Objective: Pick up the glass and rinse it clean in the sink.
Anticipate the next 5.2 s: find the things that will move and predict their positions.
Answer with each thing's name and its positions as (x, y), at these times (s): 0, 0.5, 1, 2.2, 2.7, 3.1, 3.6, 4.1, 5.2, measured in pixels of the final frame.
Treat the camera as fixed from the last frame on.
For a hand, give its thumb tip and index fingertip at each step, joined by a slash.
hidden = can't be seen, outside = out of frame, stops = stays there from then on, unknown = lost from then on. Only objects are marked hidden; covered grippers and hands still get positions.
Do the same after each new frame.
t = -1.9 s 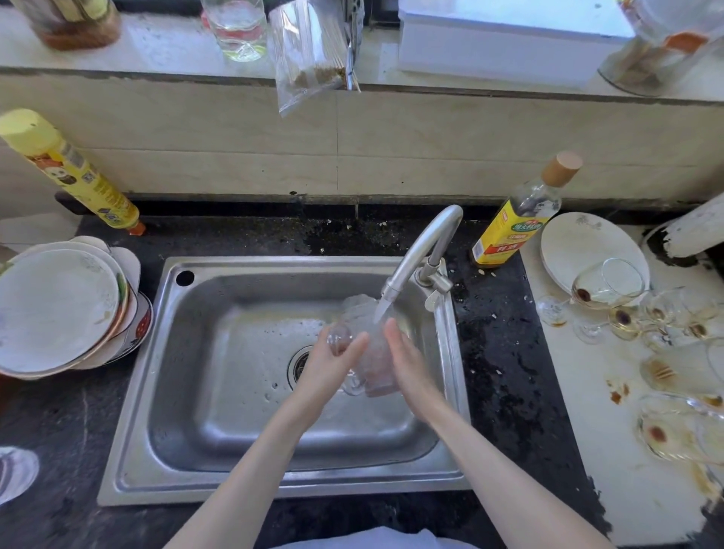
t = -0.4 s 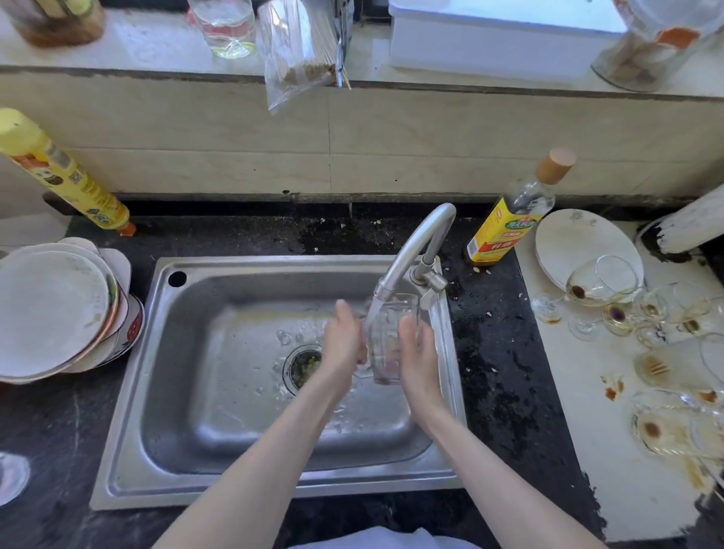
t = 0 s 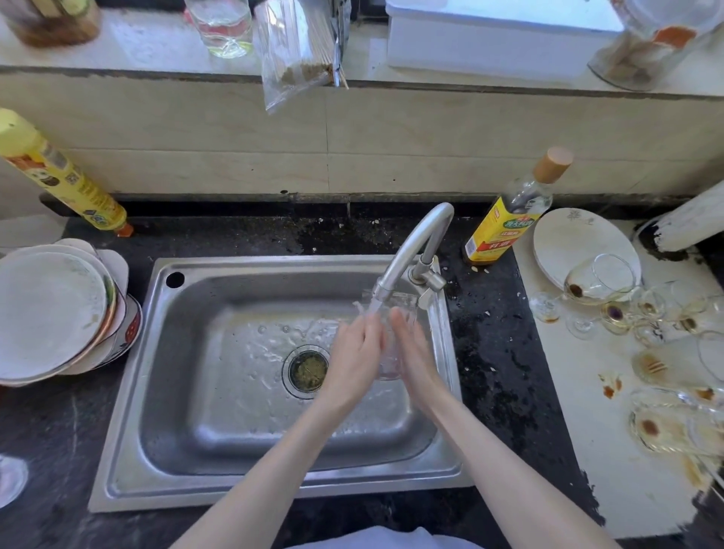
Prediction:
textured clear glass mug: (388, 334) (365, 333) (369, 335) (362, 329) (363, 325) (373, 321) (366, 345) (373, 318) (370, 317)
left hand: (371, 306)/(382, 342) (342, 290)/(339, 282) (341, 289)/(345, 293) (383, 303)/(351, 274) (335, 279)/(345, 275) (390, 300)/(361, 261) (352, 280)/(351, 315) (354, 367)/(369, 358) (370, 345)/(371, 341)
right hand: (388, 305)/(372, 306) (372, 310)/(352, 303) (371, 319)/(342, 332) (391, 312)/(376, 311) (369, 317)/(376, 295) (399, 298)/(350, 296) (379, 315)/(347, 335) (389, 299)/(359, 311) (395, 290)/(365, 318)

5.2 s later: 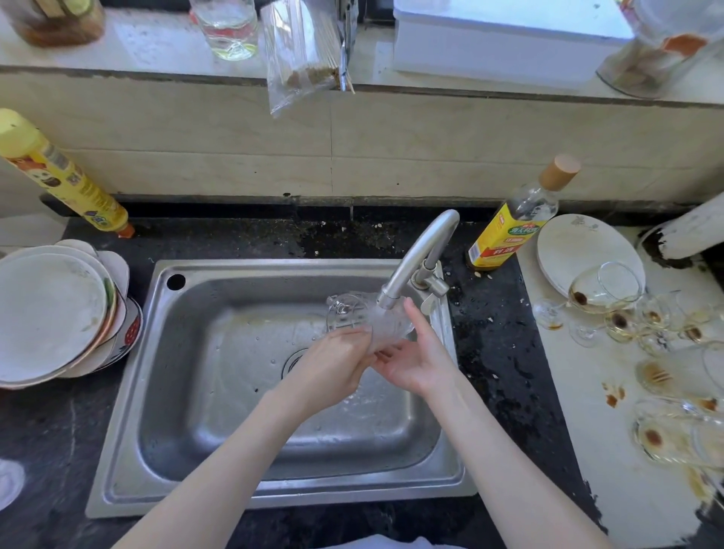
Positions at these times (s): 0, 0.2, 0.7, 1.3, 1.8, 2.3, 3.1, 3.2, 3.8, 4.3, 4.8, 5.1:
textured clear glass mug: (373, 324) (370, 325) (369, 321) (379, 314) (368, 329) (392, 337) (395, 341) (396, 337) (398, 340) (389, 348) (391, 341) (401, 338)
left hand: (372, 352)/(373, 347) (385, 351)/(399, 325) (403, 326)/(405, 333) (378, 329)/(385, 327) (371, 330)/(381, 324) (386, 331)/(405, 343) (404, 371)/(425, 354) (406, 347)/(416, 336) (381, 306)/(408, 317) (400, 374)/(394, 373) (405, 331)/(414, 329) (409, 359)/(404, 354)
right hand: (398, 297)/(367, 324) (391, 298)/(366, 323) (397, 295)/(368, 312) (412, 290)/(367, 311) (399, 309)/(396, 337) (405, 313)/(384, 326) (413, 310)/(387, 331) (417, 303)/(384, 332) (417, 312)/(397, 324) (408, 319)/(407, 342) (413, 311)/(392, 324) (421, 319)/(399, 341)

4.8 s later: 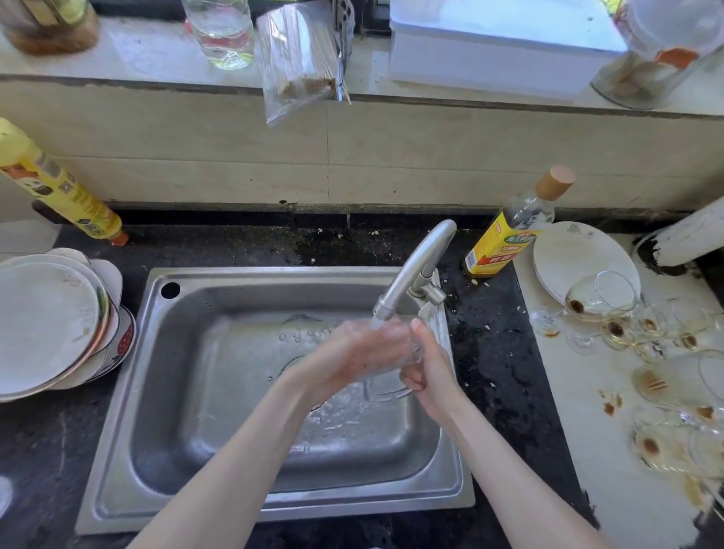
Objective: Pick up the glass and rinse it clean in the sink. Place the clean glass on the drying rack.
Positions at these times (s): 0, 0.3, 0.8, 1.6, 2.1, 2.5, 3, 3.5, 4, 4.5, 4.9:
textured clear glass mug: (388, 351) (399, 348) (376, 356) (369, 338) (376, 337) (382, 330) (366, 333) (376, 351) (374, 363) (390, 376) (434, 409)
metal faucet lever: (429, 307) (429, 307) (429, 307) (429, 307) (429, 307) (437, 293) stops
left hand: (402, 341)/(411, 339) (407, 370)/(401, 364) (393, 389)/(368, 308) (385, 368)/(360, 304) (391, 366)/(372, 307) (396, 360)/(379, 304) (389, 356)/(354, 307) (385, 383)/(347, 338) (377, 407)/(357, 358) (395, 418)/(374, 354) (394, 429)/(375, 364)
right hand: (410, 320)/(389, 333) (419, 328)/(396, 350) (399, 344)/(380, 364) (418, 328)/(406, 324) (415, 321)/(414, 321) (460, 285)/(440, 288) (398, 360)/(380, 396) (412, 353)/(419, 369) (404, 365)/(399, 372) (429, 374)/(434, 408) (464, 401)/(469, 440)

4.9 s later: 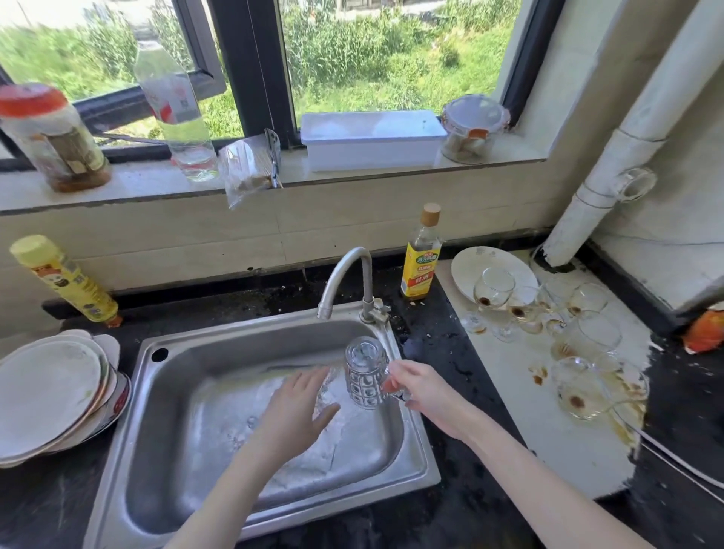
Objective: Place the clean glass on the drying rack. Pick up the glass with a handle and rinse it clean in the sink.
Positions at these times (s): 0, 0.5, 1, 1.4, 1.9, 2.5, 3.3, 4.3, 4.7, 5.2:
textured clear glass mug: (366, 371) (529, 524) hidden hidden hidden hidden hidden hidden hidden hidden
left hand: (343, 399)/(328, 360) outside/(453, 463) unknown
right hand: (388, 362)/(393, 385) (576, 545)/outside unknown

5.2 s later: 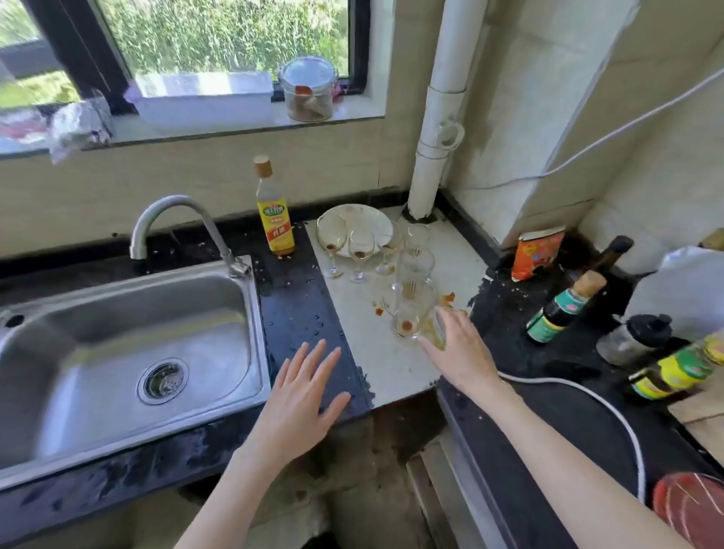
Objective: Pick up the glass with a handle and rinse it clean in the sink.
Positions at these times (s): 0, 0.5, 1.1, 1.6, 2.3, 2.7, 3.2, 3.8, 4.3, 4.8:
smooth clear glass mug with handle: (415, 320) (409, 307) (273, 323) (177, 344) (154, 324) (159, 322) (164, 327) (170, 336) (188, 355) (171, 342)
metal faucet lever: (240, 269) (240, 269) (240, 269) (240, 269) (234, 265) (231, 273) (229, 277) (215, 271) stops
left hand: (350, 399)/(339, 338) (331, 315)/(332, 281) (248, 324)/(248, 312) (147, 333)/(144, 353) (123, 315)/(118, 331) (130, 315)/(120, 328) (132, 321)/(130, 331) (132, 314)/(138, 328) (144, 331)/(144, 342) (130, 318)/(141, 326)
right hand: (418, 334)/(437, 303) (392, 306)/(427, 273) (263, 333)/(258, 283) (156, 353)/(156, 301) (221, 263)/(235, 246) (224, 294)/(222, 279) (225, 306)/(226, 288) (157, 305)/(160, 314) (157, 317)/(176, 347) (141, 334)/(162, 320)

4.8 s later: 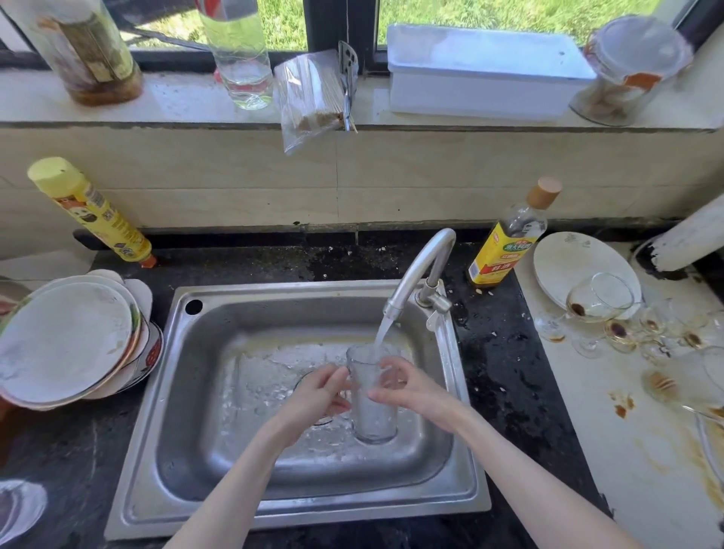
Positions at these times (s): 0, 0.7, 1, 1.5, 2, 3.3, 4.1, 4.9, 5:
smooth clear glass mug with handle: (372, 393) (369, 360) (368, 354) (369, 382) (374, 373) (368, 357) (351, 343) (368, 344) (366, 346)
left hand: (347, 368)/(355, 378) (344, 365)/(354, 364) (347, 357)/(354, 358) (340, 347)/(348, 365) (344, 351)/(349, 362) (353, 345)/(359, 318) (325, 356)/(326, 318) (385, 363)/(355, 313) (386, 356)/(347, 305)
right hand: (363, 397)/(372, 368) (358, 392)/(371, 335) (359, 387)/(369, 331) (361, 352)/(356, 358) (357, 357)/(376, 344) (393, 318)/(360, 325) (349, 347)/(356, 315) (388, 320)/(355, 329) (381, 329)/(352, 335)

